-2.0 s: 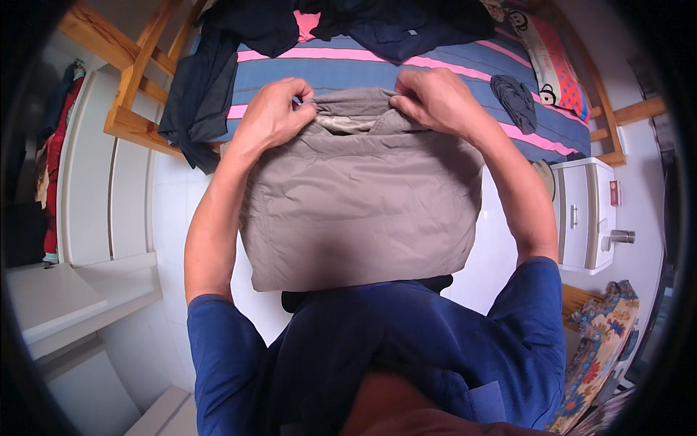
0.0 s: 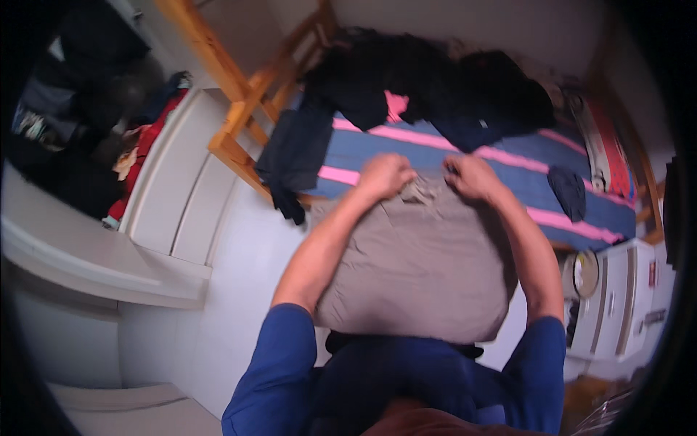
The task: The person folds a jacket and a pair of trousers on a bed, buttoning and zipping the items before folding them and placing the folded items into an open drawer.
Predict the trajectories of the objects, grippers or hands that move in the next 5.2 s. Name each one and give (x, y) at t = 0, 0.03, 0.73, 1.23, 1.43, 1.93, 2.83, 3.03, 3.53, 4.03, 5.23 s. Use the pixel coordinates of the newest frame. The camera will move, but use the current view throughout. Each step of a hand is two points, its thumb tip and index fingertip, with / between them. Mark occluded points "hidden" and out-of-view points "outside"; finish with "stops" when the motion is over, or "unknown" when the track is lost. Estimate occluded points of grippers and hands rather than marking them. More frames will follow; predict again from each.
taupe padded jacket: (416, 262) (415, 260) (416, 261) (413, 259) (414, 260) (416, 257) (605, 171) (623, 169) (590, 181) stops
black trousers: (419, 78) (419, 78) (419, 78) (419, 78) (419, 78) (419, 78) (419, 78) (419, 78) (419, 78) (419, 78) (429, 124)
left hand: (413, 171)/(404, 169) (414, 170)/(404, 169) (388, 194)/(387, 178) (361, 182)/(358, 174) (319, 208)/(315, 193) (307, 246)/(324, 248) (564, 25)/(567, 47) (558, 2)/outside (429, 203)/(428, 198) (437, 203)/(436, 192) (424, 185)/(421, 175)
right hand: (449, 173)/(450, 169) (448, 171)/(450, 168) (459, 186)/(465, 184) (476, 175)/(483, 170) (520, 217)/(538, 197) (513, 272)/(495, 267) (643, 252)/(641, 242) (640, 229)/(636, 226) (553, 208)/(555, 208) (431, 90)/(452, 69) (438, 196)/(443, 186)

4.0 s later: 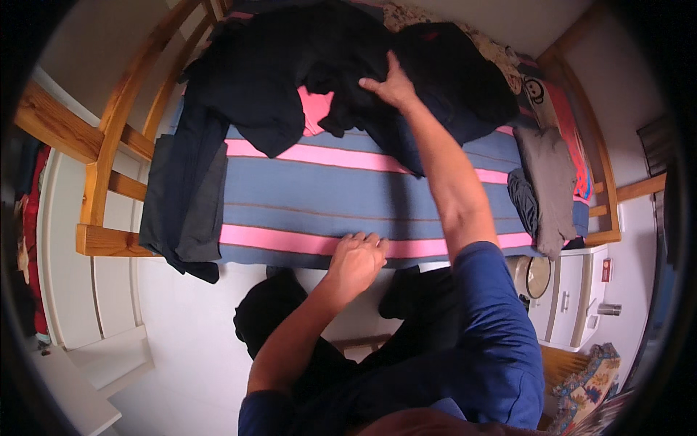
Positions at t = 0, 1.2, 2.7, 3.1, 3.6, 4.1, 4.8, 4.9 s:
black trousers: (354, 82) (364, 146) (349, 217) (347, 221) (355, 214) (346, 216) (324, 225) (310, 219)
left hand: (381, 263)/(379, 247) (362, 238)/(355, 224) (314, 207)/(310, 207) (296, 220)/(297, 222) (300, 216)/(301, 225) (306, 213)/(304, 217) (232, 221)/(257, 190) (228, 235)/(259, 206)
right hand: (361, 83)/(393, 52) (377, 238)/(383, 226) (377, 279)/(368, 271) (389, 296)/(382, 284) (430, 232)/(449, 212) (395, 221)/(405, 198) (378, 311)/(374, 300) (372, 321)/(368, 315)

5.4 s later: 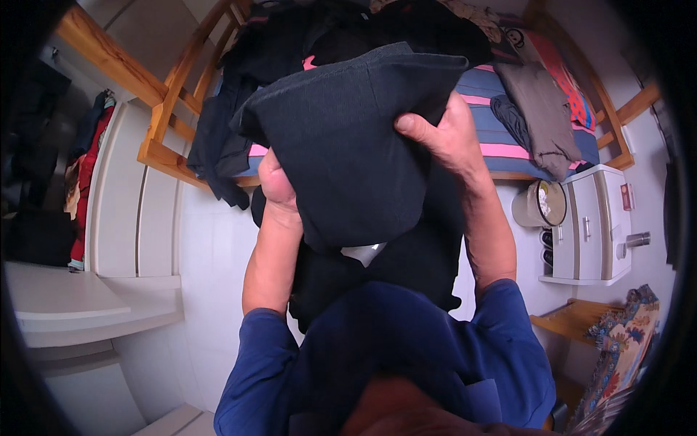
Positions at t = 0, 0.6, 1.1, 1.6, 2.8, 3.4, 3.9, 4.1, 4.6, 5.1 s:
black trousers: (348, 147) (371, 212) (380, 240) (376, 214) (358, 234) (382, 241) (377, 249) (363, 253) stops
left hand: (268, 144)/(293, 121) (282, 205)/(312, 176) (304, 194)/(328, 168) (315, 186)/(340, 165) (302, 203)/(295, 175) (367, 217)/(371, 210) (374, 237)/(343, 221) (375, 229)/(361, 229) (360, 207)/(352, 217) (368, 213)/(373, 206)
right hand: (399, 121)/(405, 79) (459, 268)/(479, 254) (463, 316)/(456, 309) (436, 210)/(443, 195) (436, 258)/(443, 246) (447, 224)/(451, 208) (419, 266)/(415, 252) (406, 259)/(400, 246) (413, 239)/(404, 225) (407, 217)/(398, 205)

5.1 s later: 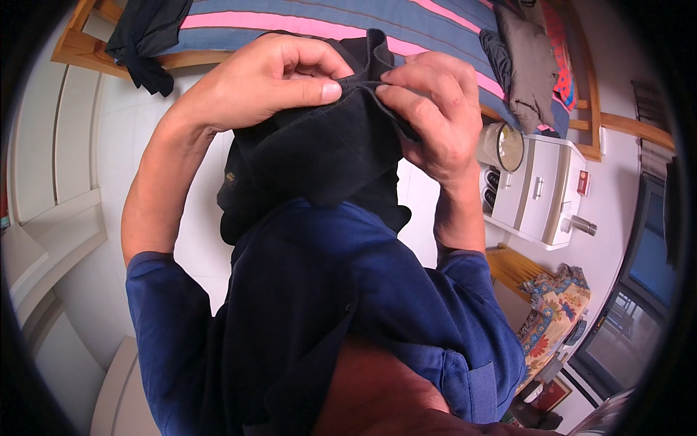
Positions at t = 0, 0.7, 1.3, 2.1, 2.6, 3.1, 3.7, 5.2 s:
black trousers: (327, 142) (336, 133) (322, 159) hidden hidden hidden hidden hidden
left hand: (341, 92)/(345, 86) (335, 81)/(343, 85) (353, 122)/(358, 122) outside outside outside outside unknown
right hand: (394, 110)/(389, 91) (407, 100)/(416, 87) (367, 148)/(359, 93) unknown

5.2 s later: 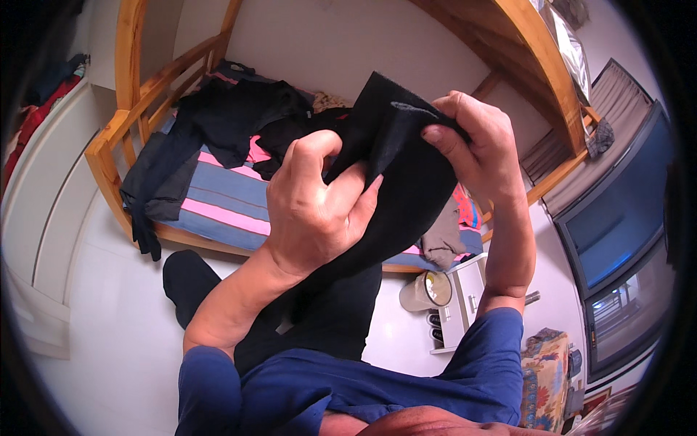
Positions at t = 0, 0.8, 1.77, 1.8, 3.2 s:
black trousers: (397, 185) (370, 249) (356, 259) (356, 259) (368, 237)
left hand: (370, 180)/(358, 169) (355, 251)/(348, 242) (338, 249)/(335, 237) (337, 246)/(333, 235) (329, 193)/(330, 182)
right hand: (424, 133)/(437, 119) (396, 232)/(415, 209) (373, 251)/(383, 222) (373, 250)/(383, 223) (419, 233)/(426, 221)

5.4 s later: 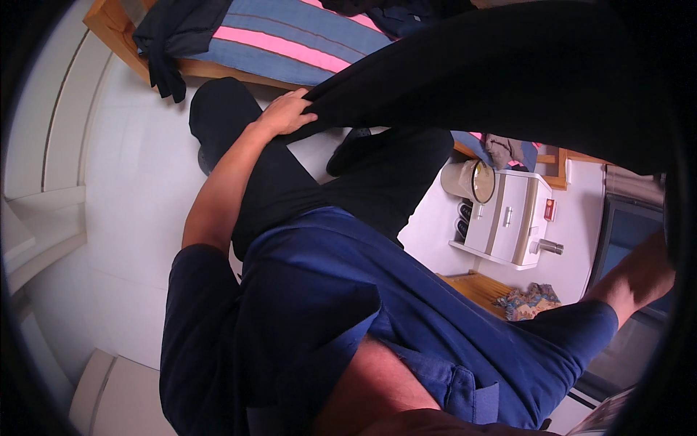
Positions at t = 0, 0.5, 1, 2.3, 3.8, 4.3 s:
black trousers: (479, 76) (478, 93) (455, 49) (358, 52) (335, 66) (327, 70)
left hand: (314, 117)/(313, 109) (289, 54)/(288, 48) outside (211, 25)/(188, 20) (241, 56)/(234, 54) (246, 60)/(244, 56)

